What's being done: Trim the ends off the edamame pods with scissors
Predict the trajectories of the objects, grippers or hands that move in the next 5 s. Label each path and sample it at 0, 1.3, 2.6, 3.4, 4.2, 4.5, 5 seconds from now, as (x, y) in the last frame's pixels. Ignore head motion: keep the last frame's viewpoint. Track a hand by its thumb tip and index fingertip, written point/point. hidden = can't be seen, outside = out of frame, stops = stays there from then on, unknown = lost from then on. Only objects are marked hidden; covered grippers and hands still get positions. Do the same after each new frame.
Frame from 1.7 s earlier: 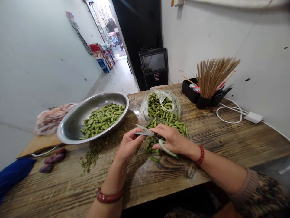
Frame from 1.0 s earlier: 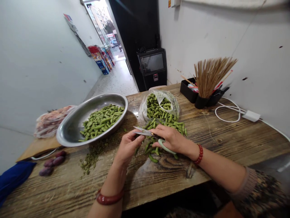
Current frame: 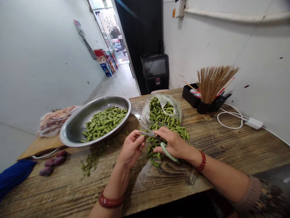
scissors with pale green handles: (158, 138) (158, 140) (155, 147) (169, 150) (172, 153) (173, 152) (172, 151)
handful of green edamame pods: (141, 133) (131, 151) (136, 160) (156, 156) (159, 163) (157, 161) (155, 156)
left hand: (145, 136)/(143, 136) (137, 152)/(136, 154) (138, 159)/(139, 154) (163, 155)/(163, 153) (169, 158)/(169, 157) (167, 157)/(168, 157) (160, 156)/(155, 153)
right hand: (155, 152)/(151, 133) (157, 150)/(152, 137) (153, 158)/(149, 142) (172, 163)/(164, 146) (177, 168)/(167, 152) (176, 164)/(167, 151) (175, 165)/(166, 146)

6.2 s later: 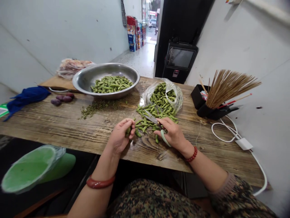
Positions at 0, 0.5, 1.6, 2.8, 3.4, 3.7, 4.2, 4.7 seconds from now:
handful of green edamame pods: (129, 130) hidden (142, 127) (142, 124) (141, 127) (143, 127) hidden hidden
left hand: (134, 122)/(134, 124) (144, 125)/(144, 126) (149, 121)/(146, 120) (148, 123)/(148, 123) (151, 126)/(151, 128) (152, 126)/(152, 127) (131, 117)/(134, 122) (146, 133)/(148, 134)

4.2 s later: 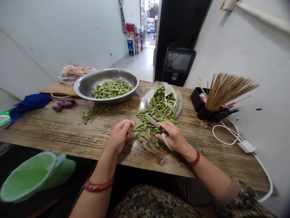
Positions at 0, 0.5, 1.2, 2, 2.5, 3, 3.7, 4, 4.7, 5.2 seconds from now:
scissors with pale green handles: (159, 128) (158, 130) (156, 130) (156, 133) (158, 129) (155, 133) (155, 133) (155, 133) (157, 131) (157, 131)
handful of green edamame pods: hidden hidden (138, 129) (139, 133) (134, 130) (137, 137) (138, 137) (138, 137) (119, 131) (125, 132)
left hand: (131, 122)/(134, 127) (146, 137)/(148, 138) (146, 127)/(147, 127) (149, 133)/(150, 130) (144, 129)/(141, 128) (144, 129)/(141, 128) (145, 130)/(142, 129) (144, 129)/(141, 129) (130, 129)/(130, 129) (138, 133)/(136, 134)
right hand: (157, 136)/(156, 124) (155, 137)/(154, 126) (155, 139)/(153, 127) (155, 142)/(151, 130) (156, 138)/(154, 125) (153, 143)/(151, 129) (154, 143)/(151, 130) (154, 142)/(151, 130) (155, 139)/(154, 126) (155, 139)/(154, 127)

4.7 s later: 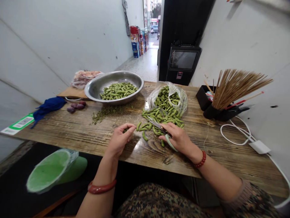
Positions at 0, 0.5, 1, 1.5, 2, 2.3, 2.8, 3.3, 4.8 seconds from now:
handful of green edamame pods: (126, 130) (131, 130) (136, 131) (141, 131) (144, 134) (144, 134) (139, 131) (141, 135) hidden
left hand: (136, 128)/(136, 128) (144, 132)/(142, 133) (147, 133)/(146, 134) (149, 129)/(150, 127) (154, 134)/(156, 133) (154, 134)/(156, 133) (148, 129)/(148, 127) (149, 130)/(147, 128) (156, 129)/(153, 131)
right hand: (161, 137)/(159, 125) (161, 138)/(159, 126) (161, 138)/(158, 126) (160, 140)/(158, 126) (159, 144)/(155, 129) (159, 143)/(155, 130) (160, 139)/(158, 126) (158, 145)/(156, 128) (161, 137)/(159, 125)

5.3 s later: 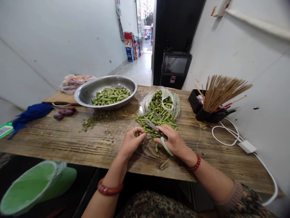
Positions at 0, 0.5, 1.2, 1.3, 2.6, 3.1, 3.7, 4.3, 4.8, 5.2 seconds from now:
scissors with pale green handles: (159, 131) (155, 134) (155, 137) (155, 137) (156, 134) (156, 134) (156, 133) (157, 132) (155, 133) (155, 134)
handful of green edamame pods: (138, 134) (138, 134) (139, 136) (139, 136) (135, 137) (133, 139) (132, 130) (134, 130) (138, 134) (139, 135)
left hand: (146, 134)/(145, 134) (146, 133)/(146, 131) (148, 135)/(148, 134) (148, 135)/(148, 134) (143, 132)/(140, 131) (139, 130)/(137, 128) (137, 130)/(136, 131) (143, 130)/(142, 130) (147, 133)/(147, 130) (149, 134)/(149, 131)
right hand: (156, 140)/(155, 128) (154, 146)/(152, 131) (153, 148)/(150, 134) (154, 148)/(150, 134) (153, 146)/(152, 131) (154, 143)/(153, 132) (155, 143)/(153, 130) (155, 142)/(154, 129) (154, 145)/(152, 131) (154, 145)/(152, 131)

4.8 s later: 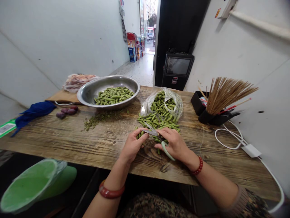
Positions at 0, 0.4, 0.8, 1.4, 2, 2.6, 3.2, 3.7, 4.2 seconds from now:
handful of green edamame pods: (140, 134) (142, 136) (141, 136) (141, 137) (141, 136) (136, 137) (139, 137) (129, 135) hidden
left hand: (149, 134)/(149, 131) (151, 135)/(151, 132) (151, 136)/(150, 132) (151, 136)/(150, 133) (150, 136)/(151, 134) (144, 132)/(140, 131) (148, 134)/(144, 134) (133, 125)/(132, 126) unknown
right hand: (156, 147)/(155, 132) (156, 147)/(154, 133) (155, 149)/(155, 133) (155, 150)/(155, 134) (156, 146)/(155, 134) (155, 148)/(154, 132) (156, 146)/(155, 134) (157, 142)/(156, 131) (159, 139)/(159, 128)

